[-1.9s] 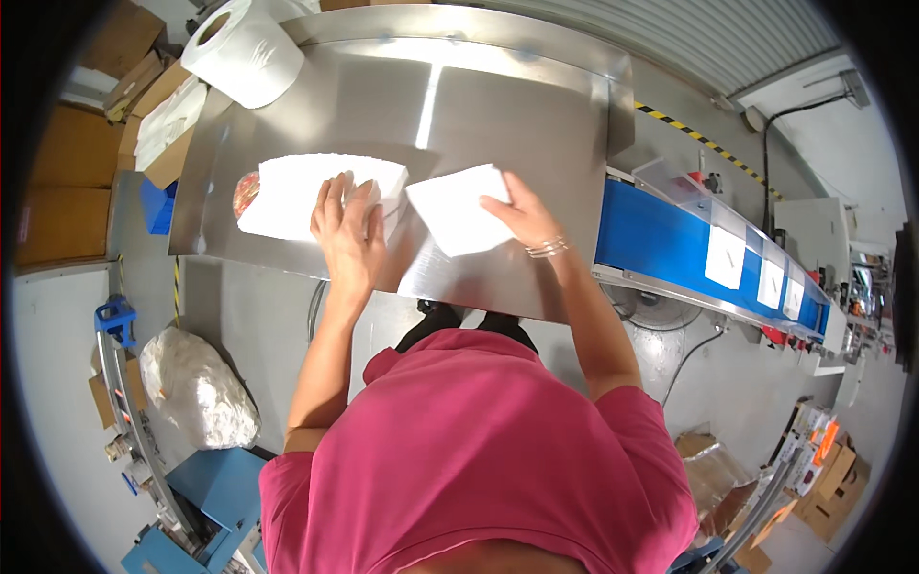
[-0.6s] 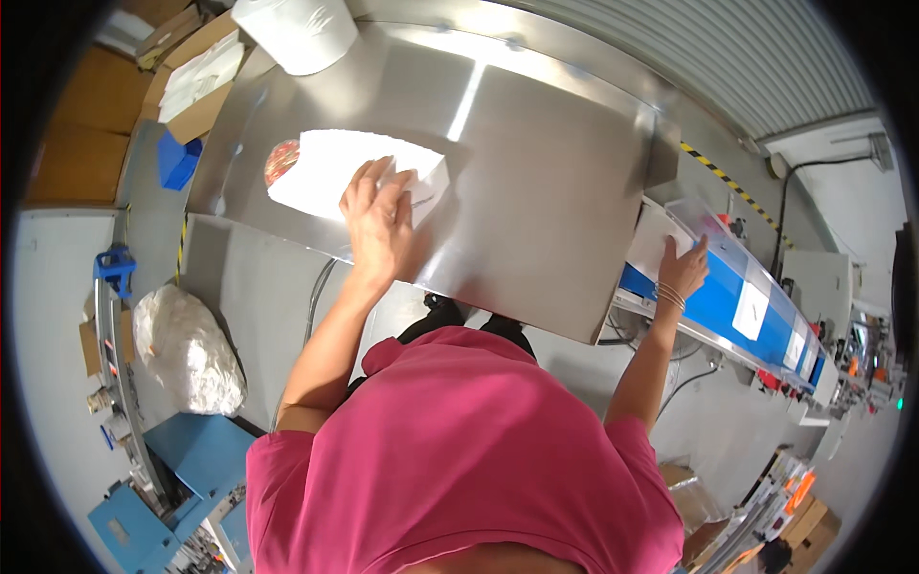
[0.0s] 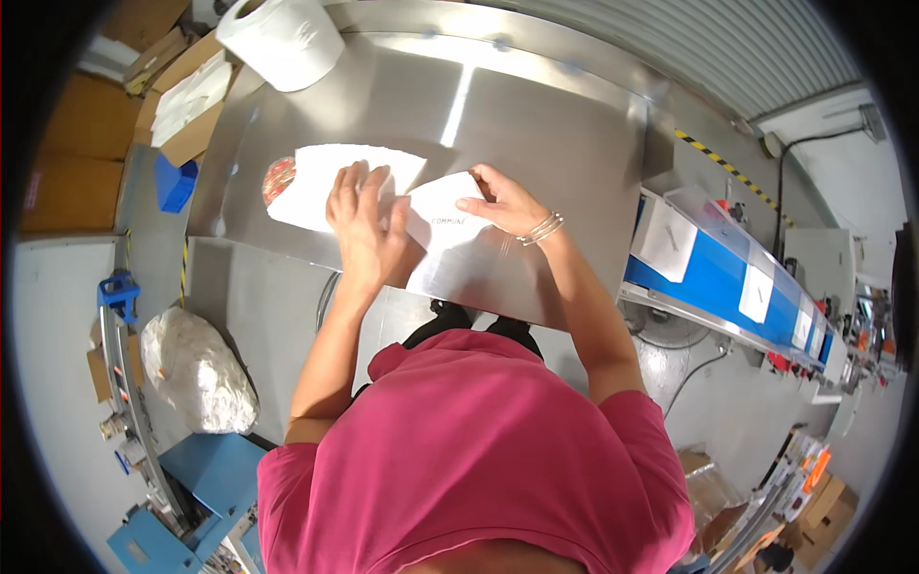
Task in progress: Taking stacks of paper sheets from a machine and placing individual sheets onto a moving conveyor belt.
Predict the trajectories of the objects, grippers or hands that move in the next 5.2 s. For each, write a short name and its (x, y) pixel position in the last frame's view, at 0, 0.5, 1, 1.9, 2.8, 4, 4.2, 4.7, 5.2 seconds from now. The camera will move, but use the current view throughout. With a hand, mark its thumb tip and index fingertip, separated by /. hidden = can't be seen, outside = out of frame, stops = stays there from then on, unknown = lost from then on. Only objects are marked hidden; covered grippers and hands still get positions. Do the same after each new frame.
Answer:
white folded paper sheets: (448, 212) (615, 225) (803, 325) (803, 325) (803, 325) (803, 325) (803, 325) hidden hidden
white folded paper sheets: hidden hidden (353, 183) (685, 246) (759, 288) stops
white folded paper sheets: hidden hidden hidden hidden (642, 224) (726, 272) stops
white folded paper sheets: hidden hidden hidden hidden hidden (640, 222) (661, 232) (806, 320) (806, 320)
left hand: (400, 205)/(383, 170) (378, 204)/(383, 179) (391, 211)/(400, 188) (380, 205)/(387, 182) (361, 201)/(362, 179) (347, 197)/(348, 175) (355, 193)/(356, 174) stops
right hand: (457, 209)/(457, 185) (633, 218)/(641, 214) (456, 201)/(454, 163) (661, 207)/(690, 203) (656, 220)/(673, 222) (659, 218)/(675, 219) (638, 197)/(661, 182) (400, 183)/(393, 149) (404, 180)/(401, 148)

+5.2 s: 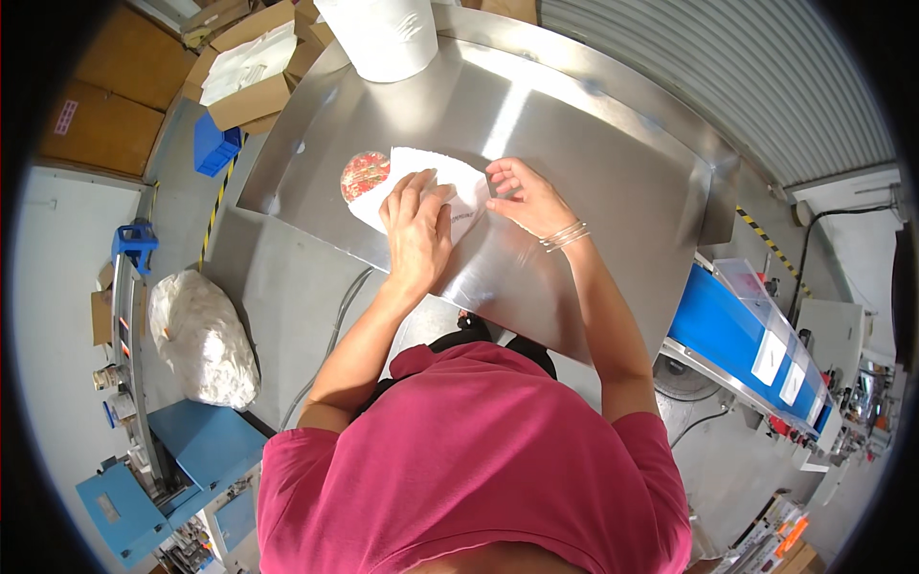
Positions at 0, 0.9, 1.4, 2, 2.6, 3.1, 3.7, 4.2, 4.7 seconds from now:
short stack of white paper sheets: (422, 189) (410, 189) (430, 197) (656, 308) (660, 304) (657, 299) (654, 294) (651, 283) (643, 283)
white folded paper sheets: hidden (452, 197) (677, 273) (745, 336) (834, 411) (834, 411) (834, 411) (834, 411) hidden
white folded paper sheets: hidden hidden hidden hidden hidden (704, 336) (742, 334) (832, 426) (832, 426)
white folded paper sheets: hidden hidden hidden hidden hidden hidden hidden (680, 319) (810, 404)
left hand: (442, 213)/(447, 189) (446, 216)/(454, 200) (409, 198)/(371, 150) (611, 306)/(631, 260) (616, 313)/(636, 300) (614, 318)/(633, 308) (608, 300)/(626, 284) (609, 295)/(621, 270) (602, 291)/(618, 275)
right hand: (490, 204)/(492, 171) (481, 208)/(476, 178) (591, 231)/(599, 232) (743, 326)/(752, 329) (647, 312)/(661, 287) (637, 312)/(646, 288) (746, 325)/(766, 325) (665, 301)/(664, 291) (688, 306)/(703, 283)

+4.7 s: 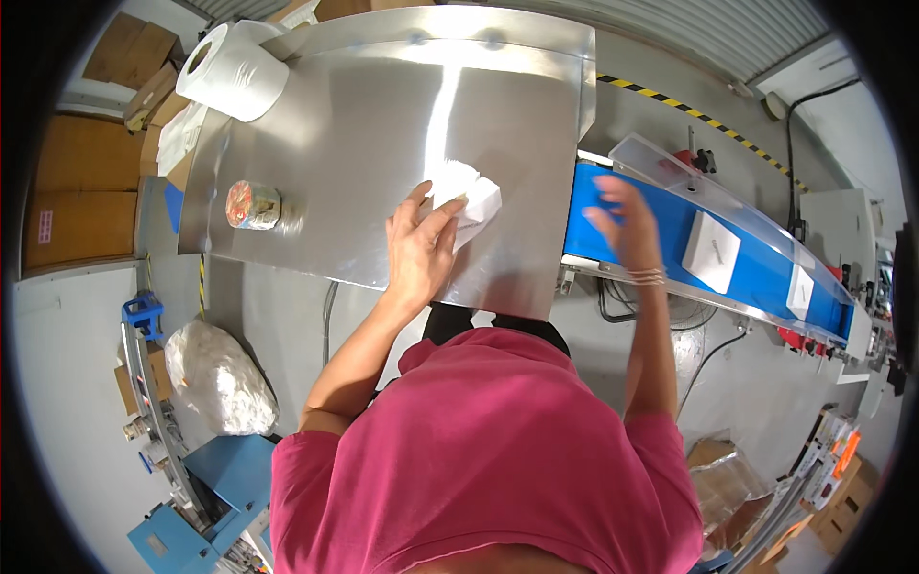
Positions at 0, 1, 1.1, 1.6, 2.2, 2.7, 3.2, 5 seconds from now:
short stack of white paper sheets: (459, 199) (594, 248) (600, 248) (661, 221) (763, 270) (763, 270) hidden hidden
white folded paper sheets: (481, 204) (722, 250) (722, 250) (722, 250) (722, 250) (722, 250) hidden hidden
left hand: (452, 225)/(460, 202) (554, 233)/(561, 217) (563, 233)/(568, 219) (583, 210)/(584, 180) (533, 271)/(527, 266) (560, 249)/(551, 240) (547, 249)/(551, 233) (356, 469)/(366, 464)
right hand: (591, 214)/(602, 181) (640, 236)/(665, 200) (621, 245)/(640, 203) (672, 210)/(679, 211) (573, 327)/(585, 326) (459, 352)/(467, 351) (419, 409)/(423, 408) (392, 460)/(389, 456)

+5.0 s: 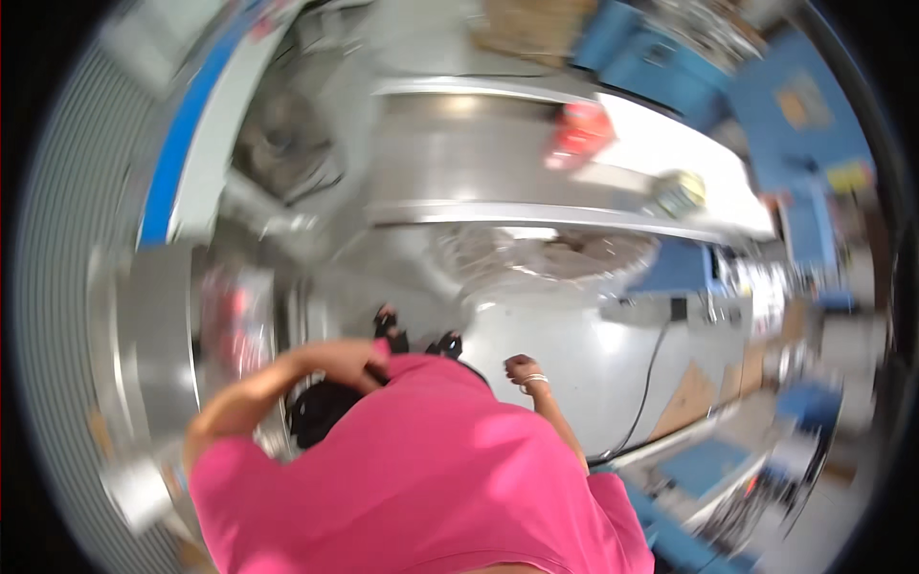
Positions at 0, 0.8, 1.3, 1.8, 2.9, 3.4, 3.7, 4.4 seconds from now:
left hand: (380, 396)/(389, 384) (411, 342)/(404, 349) (506, 253)/(502, 251) (593, 118)/(593, 103) (549, 331)/(549, 343) (551, 388)/(547, 403) (529, 370)/(518, 367) (526, 295)/(508, 304)
right hand: (505, 361)/(505, 365) (502, 354)/(503, 354) (525, 282)/(519, 274) (569, 209)/(570, 205) (690, 337)/(681, 332) (666, 305)/(660, 301) (657, 302)/(650, 297) (628, 262)/(609, 258)

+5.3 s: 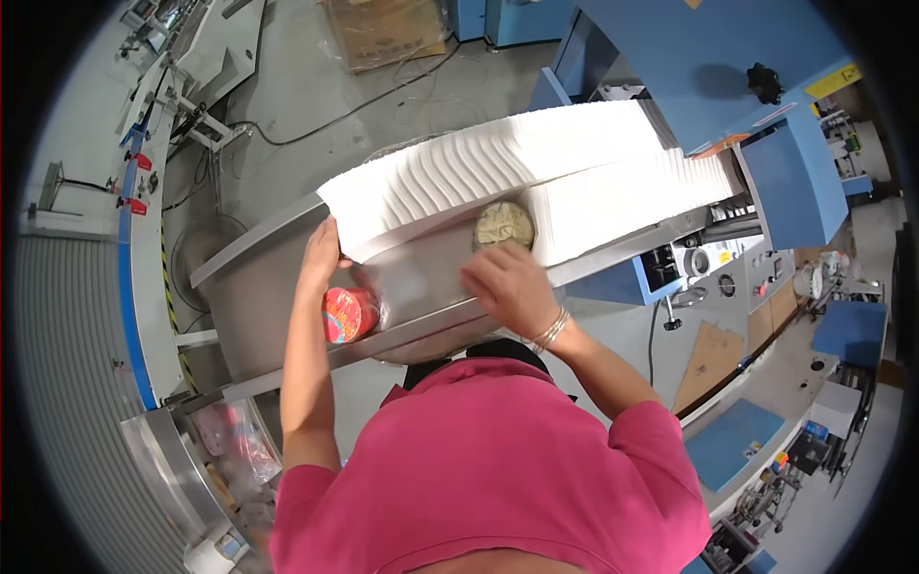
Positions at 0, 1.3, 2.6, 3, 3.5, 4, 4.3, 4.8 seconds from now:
long stack of white paper sheets: (481, 165) (485, 164) (479, 166) (471, 167) (369, 199) (327, 244) stops
left hand: (336, 214)/(348, 220) (364, 206)/(340, 202) (370, 203)/(344, 197) (371, 203)/(349, 199) (279, 237)/(276, 227) (248, 265)/(246, 245) (252, 265)/(249, 243) (247, 268)/(244, 251)
right hand: (470, 288)/(471, 271) (612, 114)/(617, 115) (598, 125)/(604, 126) (579, 135)/(605, 143) (476, 146)/(503, 145) (433, 208)/(470, 203) (353, 298)/(380, 275) (333, 318)/(325, 290)

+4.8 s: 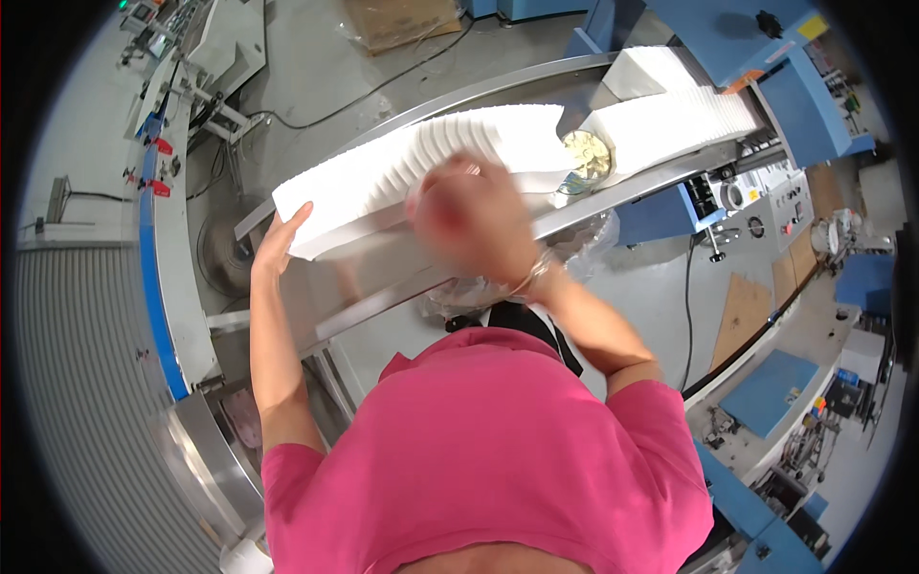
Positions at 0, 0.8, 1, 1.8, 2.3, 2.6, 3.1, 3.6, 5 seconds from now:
red can: (448, 205) (612, 86) (612, 86) (612, 86) (612, 86) (612, 86) hidden hidden hidden
long stack of white paper sheets: (416, 161) (423, 180) (416, 172) (373, 211) (370, 216) (349, 211) (212, 352) (227, 469) (209, 472)
left hand: (310, 204)/(299, 197) (304, 212)/(294, 209) (302, 201)/(298, 200) (287, 241)/(289, 227) (300, 249)/(301, 231) (286, 269)/(290, 253) (216, 414)/(204, 406) (247, 513)/(258, 508) (198, 413)/(190, 416)
right hand: (435, 220)/(435, 182) (564, 98)/(586, 104) (523, 128)/(555, 143) (465, 169)/(496, 163) (462, 211)/(472, 184) (463, 191)/(473, 166) (231, 283)/(231, 246) (207, 416)/(205, 416) (194, 399)/(192, 411)

